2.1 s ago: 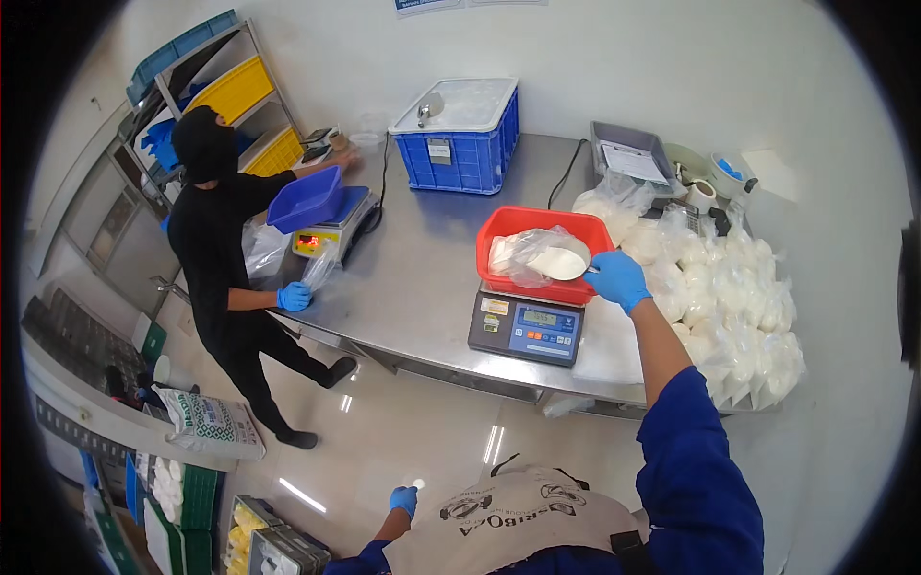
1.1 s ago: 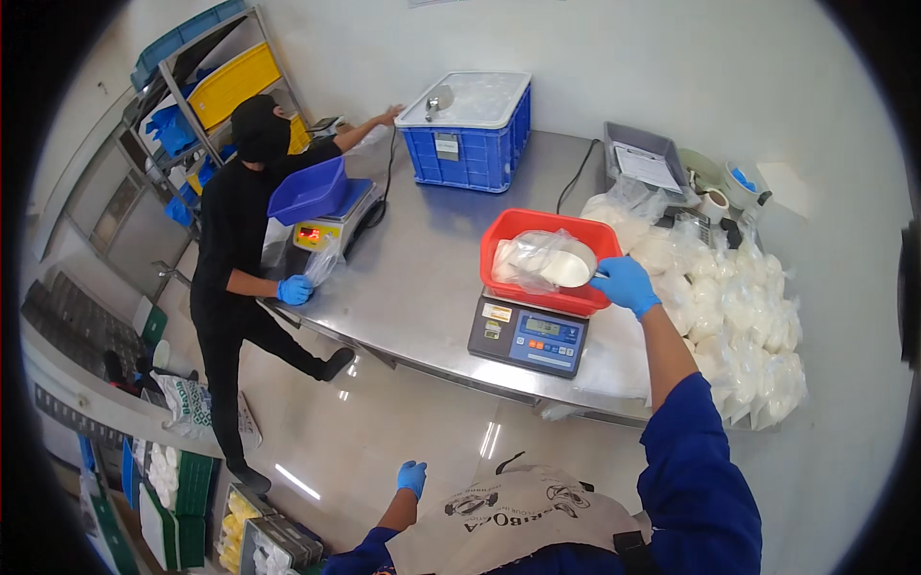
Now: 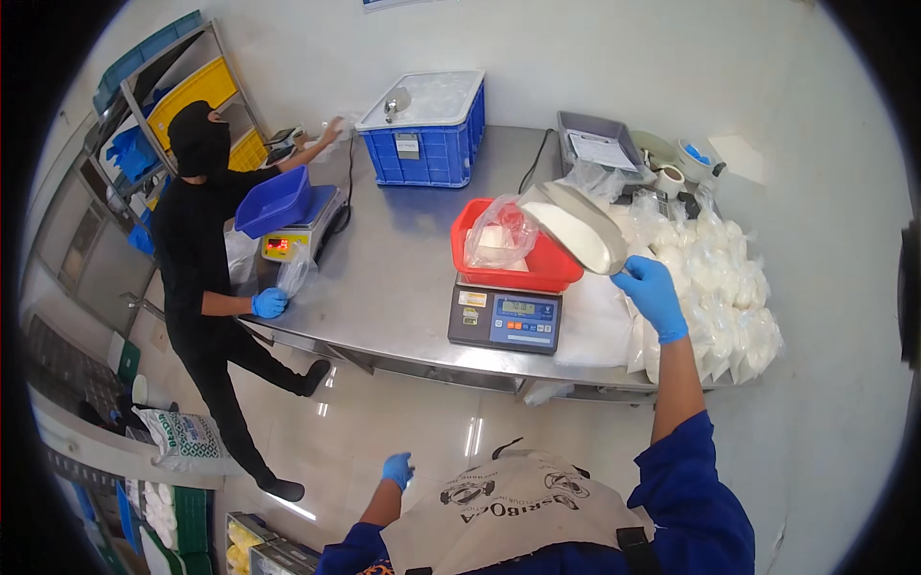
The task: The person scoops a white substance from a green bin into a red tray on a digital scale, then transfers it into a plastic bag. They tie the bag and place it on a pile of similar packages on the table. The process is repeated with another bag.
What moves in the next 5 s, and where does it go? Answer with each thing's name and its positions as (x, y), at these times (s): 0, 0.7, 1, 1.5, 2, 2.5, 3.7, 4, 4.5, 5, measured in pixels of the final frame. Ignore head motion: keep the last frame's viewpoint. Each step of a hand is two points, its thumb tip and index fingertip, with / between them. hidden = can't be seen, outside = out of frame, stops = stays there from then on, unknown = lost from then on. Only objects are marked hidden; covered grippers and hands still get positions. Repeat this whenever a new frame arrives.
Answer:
metal scoop: (577, 229) (670, 440) (680, 546) outside outside hidden hidden hidden hidden hidden
clear bag of white powder: (498, 239) (473, 237) (531, 193) (583, 530) outside outside (327, 512) (276, 384) (307, 267) (261, 279)
left hand: (413, 460)/(407, 449) (448, 210)/(459, 204) (504, 123)/(518, 101) (561, 416)/(613, 389) outside/(594, 571) outside (311, 495)/(309, 491) (253, 366)/(250, 366) (287, 306)/(298, 306) (301, 302)/(339, 278)
right hand: (617, 274)/(626, 279) (664, 488)/(672, 504) outside outside outside outside (382, 448)/(365, 441) (354, 300)/(334, 291) (338, 279)/(326, 271) (285, 203)/(306, 197)

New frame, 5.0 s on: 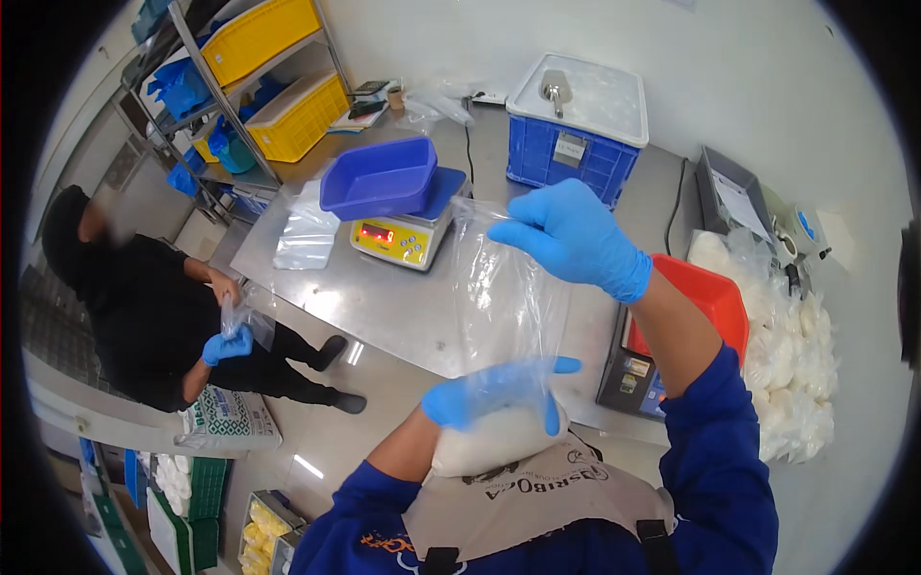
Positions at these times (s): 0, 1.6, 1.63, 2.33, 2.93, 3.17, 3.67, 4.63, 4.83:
clear bag of white powder: (498, 410) (504, 382) (511, 372) (525, 346) (578, 323) (597, 276) (813, 287) (815, 311) (815, 311)
clear bag of white powder: hidden (708, 251) (708, 251) (708, 251) (708, 251) (708, 251) (708, 251) (725, 227) (780, 193)
left hand: (527, 416)/(578, 382) (544, 323)/(547, 320) (538, 320)/(537, 316) (535, 351)/(537, 354) (531, 328)/(538, 314) (608, 367)/(627, 351) (708, 329)/(725, 314) (721, 151)/(722, 147) (798, 124)/(780, 84)
right hand: (498, 242)/(534, 241) (535, 367)/(529, 353) (533, 362)/(530, 347) (546, 350)/(562, 329) (536, 320)/(541, 302) (609, 339)/(625, 303) (824, 292)/(823, 295) (819, 372)/(822, 362) (820, 354)/(826, 338)

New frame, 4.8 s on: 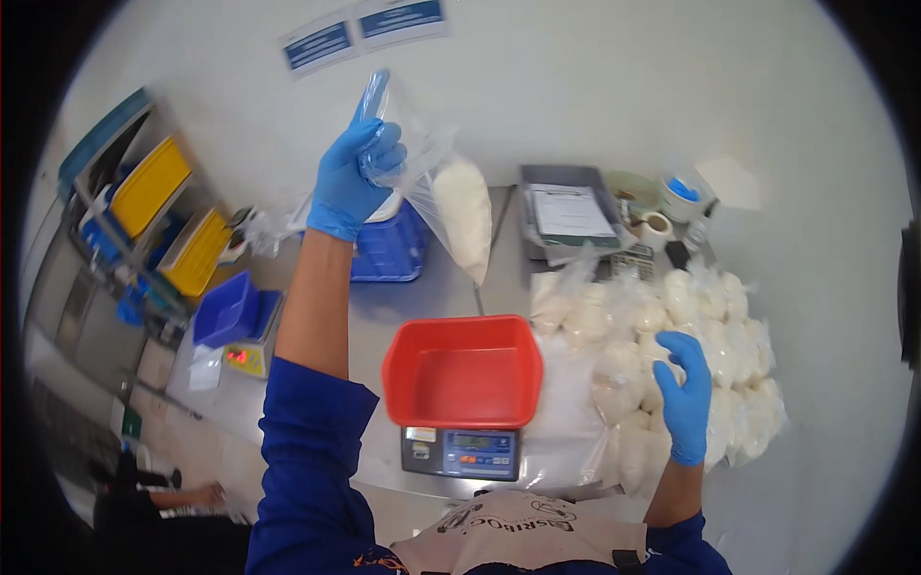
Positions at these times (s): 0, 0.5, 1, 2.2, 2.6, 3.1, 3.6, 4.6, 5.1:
clear bag of white powder: (458, 208) (282, 455) (293, 449) (300, 563) (235, 443) (346, 439) (350, 443) (367, 449) (347, 460)
left hand: (383, 127)/(394, 87) (254, 385)/(240, 321) (254, 419)/(249, 399) (264, 493)/(267, 485) (203, 453)/(195, 434) (338, 422)/(335, 425) (346, 421)/(351, 419) (360, 435)/(360, 426) (338, 444)/(339, 437)
right hand: (661, 366)/(665, 340) (275, 363)/(262, 352) (251, 409)/(249, 396) (252, 533)/(231, 524) (272, 528)/(273, 534) (344, 443)/(327, 431) (357, 426)/(346, 396) (356, 422)/(365, 426) (349, 461)/(338, 439)

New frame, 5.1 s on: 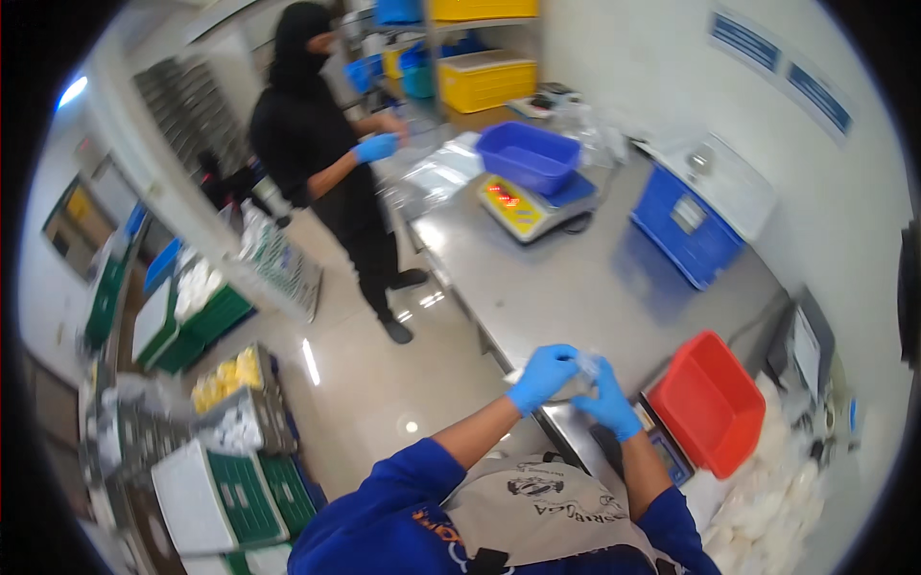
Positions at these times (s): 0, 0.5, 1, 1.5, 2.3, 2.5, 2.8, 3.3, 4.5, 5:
clear bag of white powder: (564, 382) (770, 359) (798, 467) (794, 458) stops
clear bag of white powder: hidden (769, 403) (769, 403) (770, 404) (661, 275) (580, 301) (597, 292) (581, 294) (559, 424) (590, 323)
left hand: (580, 366)/(582, 360) (671, 348)/(682, 307) (712, 372)/(721, 360) (728, 399)/(736, 388) (618, 272)/(629, 277) (586, 245)/(586, 249) (562, 275)/(558, 271) (573, 300)/(577, 260) (607, 372)/(605, 383) (597, 265)/(603, 254)
right hand: (575, 388)/(583, 362) (789, 378)/(790, 370) (803, 469)/(803, 470) (807, 408)/(815, 394) (702, 255)/(706, 249) (649, 255)/(642, 237) (651, 232)/(652, 208) (589, 269)/(580, 261) (616, 335)/(608, 325) (548, 358)/(533, 358)

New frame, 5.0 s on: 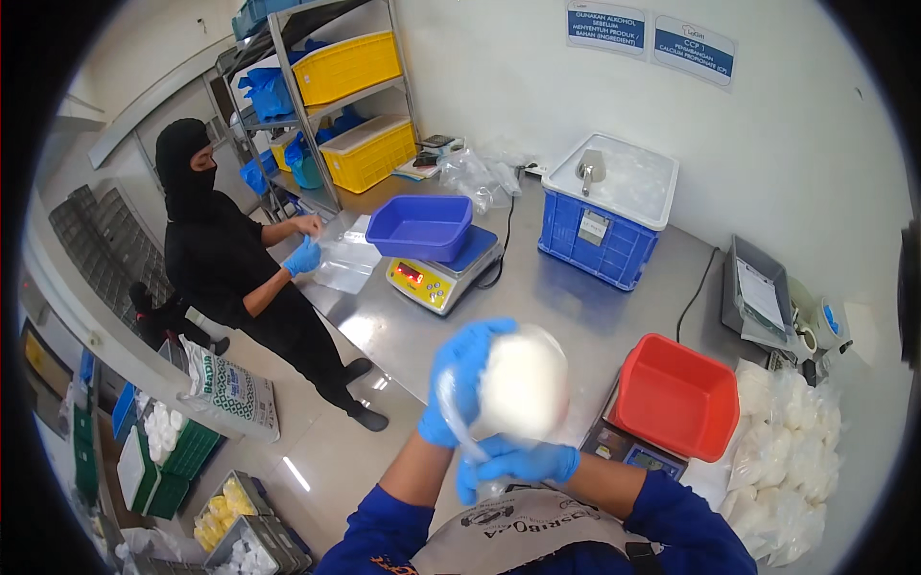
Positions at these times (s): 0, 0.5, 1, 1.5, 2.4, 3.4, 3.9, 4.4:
clear bag of white powder: (520, 382) (495, 411) (497, 407) (510, 412) (532, 412) (862, 412) hidden hidden
left hand: (498, 339)/(503, 323) (494, 382)/(499, 391) (499, 407)/(503, 397) (510, 408)/(512, 403) (475, 418)/(483, 413) (695, 460)/(694, 452) (664, 476)/(668, 463) (618, 488)/(620, 472)
right hand: (486, 435)/(473, 439) (499, 413)/(498, 401) (505, 413)/(509, 377) (518, 402)/(529, 362) (477, 404)/(478, 404) (843, 409)/(846, 399) (802, 388)/(807, 366) (774, 360)/(769, 349)

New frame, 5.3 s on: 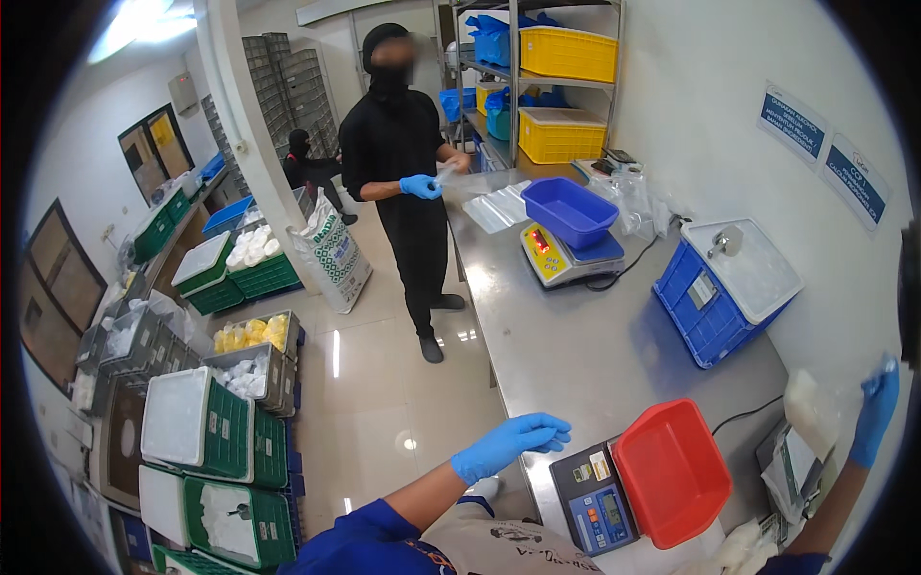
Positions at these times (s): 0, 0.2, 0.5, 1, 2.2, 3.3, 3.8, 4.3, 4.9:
clear bag of white powder: (816, 407) (766, 359) (623, 333) (591, 353) (572, 354) (527, 391) (531, 299) (540, 375) (539, 398)
left hand: (553, 429)/(567, 425) (589, 390)/(600, 368) (607, 341)/(608, 327) (569, 331)/(560, 329) (577, 351)/(579, 344) (567, 394)/(570, 391) (551, 289)/(551, 291) (556, 354)/(548, 360) (548, 388)/(548, 391)
right hand: (880, 369)/(877, 366) (849, 309)/(847, 318) (665, 299)/(668, 307) (653, 313)/(648, 308) (604, 351)/(608, 342) (573, 310)/(591, 325) (528, 375)/(524, 372) (544, 379)/(545, 382) (558, 387)/(568, 387)

